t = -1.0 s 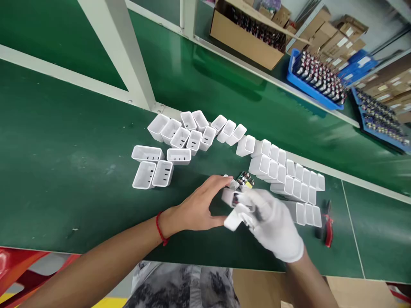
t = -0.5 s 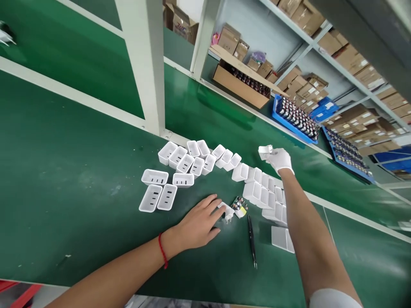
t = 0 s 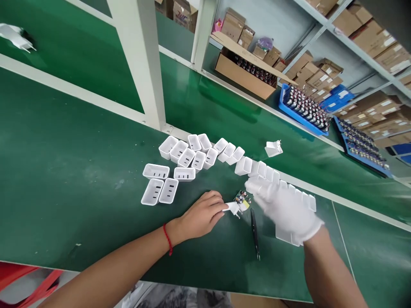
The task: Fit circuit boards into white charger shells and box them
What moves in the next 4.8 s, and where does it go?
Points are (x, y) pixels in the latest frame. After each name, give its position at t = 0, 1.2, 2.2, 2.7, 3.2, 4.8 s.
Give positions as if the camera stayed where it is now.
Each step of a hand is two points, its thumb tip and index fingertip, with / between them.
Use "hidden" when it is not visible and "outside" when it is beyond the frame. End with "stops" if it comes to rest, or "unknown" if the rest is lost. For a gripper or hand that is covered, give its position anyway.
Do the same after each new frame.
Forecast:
circuit board with wired plug cap: (243, 201) (291, 243) (239, 211) hidden hidden (231, 213)
white charger shell: (243, 166) (239, 211) (230, 211) (230, 209) (230, 208) (227, 214)
left hand: (224, 213)/(230, 211) (238, 218)/(236, 216) (233, 225)/(237, 201) (233, 225)/(237, 201) (230, 223)/(235, 200) (235, 219)/(236, 204)
right hand: (257, 190)/(245, 183) (303, 253)/(304, 208) (240, 225)/(261, 196) unknown

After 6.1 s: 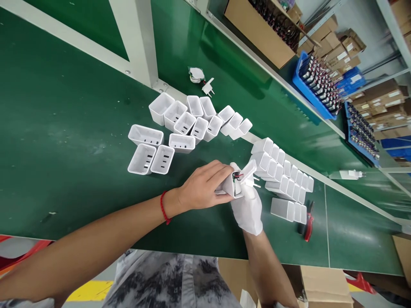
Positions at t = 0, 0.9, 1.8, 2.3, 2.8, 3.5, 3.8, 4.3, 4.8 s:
circuit board with wired plug cap: (237, 184) hidden (328, 142) stops
white charger shell: (231, 185) hidden (321, 145) stops
circuit board with wired plug cap: (196, 75) (196, 75) (196, 75) (260, 86) (253, 127) (244, 181) (239, 183) (237, 184) (235, 184)
white charger shell: (213, 127) (213, 127) (213, 128) (216, 150) (218, 172) (225, 179) (225, 182) stops
left hand: (236, 190)/(239, 172) (224, 165)/(224, 143) (214, 159)/(220, 146) (222, 173)/(226, 168) (220, 184)/(223, 155) (226, 190)/(236, 166) (227, 191)/(239, 169) stops

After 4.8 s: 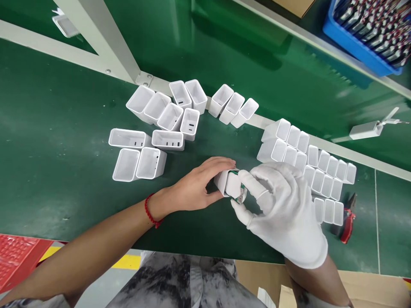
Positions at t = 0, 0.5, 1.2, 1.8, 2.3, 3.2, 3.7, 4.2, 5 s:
circuit board with wired plug cap: (234, 186) (229, 183) (236, 198) (227, 192) (229, 212) (226, 195) (224, 196) (224, 212) (317, 100)
white charger shell: (223, 183) (223, 180) (240, 183) (229, 182) (235, 188) (233, 187) (235, 188) (237, 191) (304, 117)
white charger shell: (189, 123) (189, 123) (189, 123) (189, 123) (189, 123) (189, 123) (189, 123) (189, 123) (193, 131)
left hand: (226, 191)/(238, 168) (229, 195)/(233, 168) (243, 197)/(255, 168) (230, 172)/(230, 164) (232, 189)/(241, 177) (227, 179)/(231, 168) (232, 188)/(238, 174) (231, 181)/(236, 172) (196, 155)/(208, 137)
right hand: (243, 192)/(241, 179) (247, 203)/(256, 192) (231, 191)/(231, 162) (224, 184)/(227, 165) (236, 183)/(239, 156) (233, 180)/(236, 157) (237, 177)/(234, 158) (222, 196)/(231, 167) (302, 110)/(311, 110)

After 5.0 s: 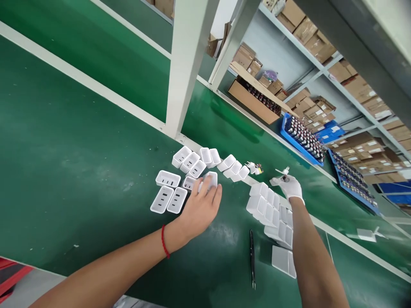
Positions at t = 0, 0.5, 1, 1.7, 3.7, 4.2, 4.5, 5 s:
circuit board with wired plug cap: (283, 177) (309, 201) stops
white charger shell: (276, 181) hidden hidden (304, 202) stops
circuit board with wired plug cap: (258, 169) (262, 171) (259, 189) (253, 225) hidden (233, 223) (238, 228) (249, 225)
white charger shell: (211, 181) (224, 201) (225, 207) (228, 219) (226, 221) (227, 222) (233, 232) (241, 224)
left hand: (211, 199)/(220, 187) (221, 212)/(231, 193) (223, 219)/(230, 193) (225, 230)/(233, 204) (220, 238)/(236, 202) (224, 238)/(239, 205) (237, 244)/(239, 211) (238, 228)/(236, 213)
right hand: (275, 177)/(280, 178) (262, 175)/(257, 167) unknown

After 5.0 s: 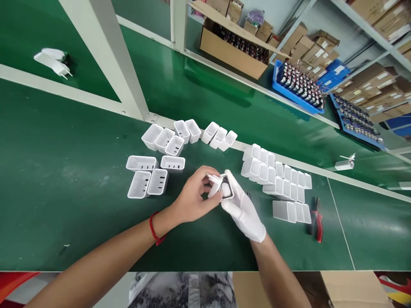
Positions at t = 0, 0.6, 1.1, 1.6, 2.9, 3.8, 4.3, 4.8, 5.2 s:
circuit board with wired plug cap: (225, 188) (225, 195) (225, 195) (227, 198) (276, 175) (258, 121) (264, 125) (274, 130) (288, 138)
white charger shell: (227, 190) (228, 198) (227, 197) (229, 199) (264, 190) (254, 128) (260, 131) (269, 135) (283, 142)
circuit board with wired plug cap: (55, 59) (55, 59) (55, 59) (55, 59) (55, 59) (55, 59) (74, 57) (75, 34) (233, 157)
white charger shell: (173, 163) (173, 163) (173, 163) (173, 163) (204, 175) (219, 191) stops
left hand: (224, 195)/(220, 180) (222, 205)/(225, 189) (221, 206)/(225, 189) (222, 208)/(230, 193) (198, 182)/(209, 170) (215, 202)/(222, 179) unknown
right hand: (221, 198)/(225, 169) (226, 187)/(224, 171) (225, 188)/(221, 172) (226, 188)/(218, 174) (271, 182)/(255, 170) (253, 121)/(271, 113) (183, 104)/(196, 93) (190, 105)/(201, 103) (234, 174)/(241, 151)

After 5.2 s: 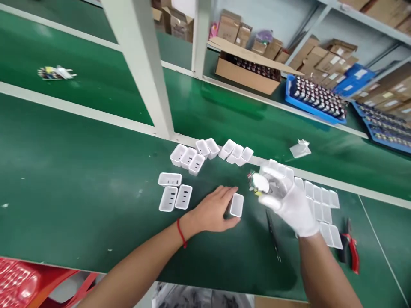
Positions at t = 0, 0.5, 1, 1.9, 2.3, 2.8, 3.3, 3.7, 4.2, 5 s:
circuit board with wired plug cap: (259, 184) (252, 205) (243, 204) (241, 203) (241, 204) (242, 204) (241, 205) (241, 204) (238, 201) (240, 215)
white charger shell: (236, 205) (236, 204) (235, 205) (234, 204) (234, 205) (235, 205) (235, 205) (234, 205) (234, 203) (240, 220)
left hand: (236, 214)/(240, 189) (236, 215)/(238, 193) (236, 217)/(242, 193) (235, 214)/(241, 194) (236, 215)/(242, 195) (236, 214)/(243, 195) (237, 214)/(243, 195) (235, 214)/(244, 195) (239, 215)/(240, 192) (246, 219)/(247, 200)
right hand: (255, 192)/(260, 169) (243, 213)/(247, 195) (241, 209)/(245, 198) (240, 209)/(245, 198) (242, 210)/(246, 199) (243, 210)/(245, 197) (243, 210)/(245, 201) (241, 210)/(245, 199) (264, 219)/(269, 201) (232, 214)/(227, 204)

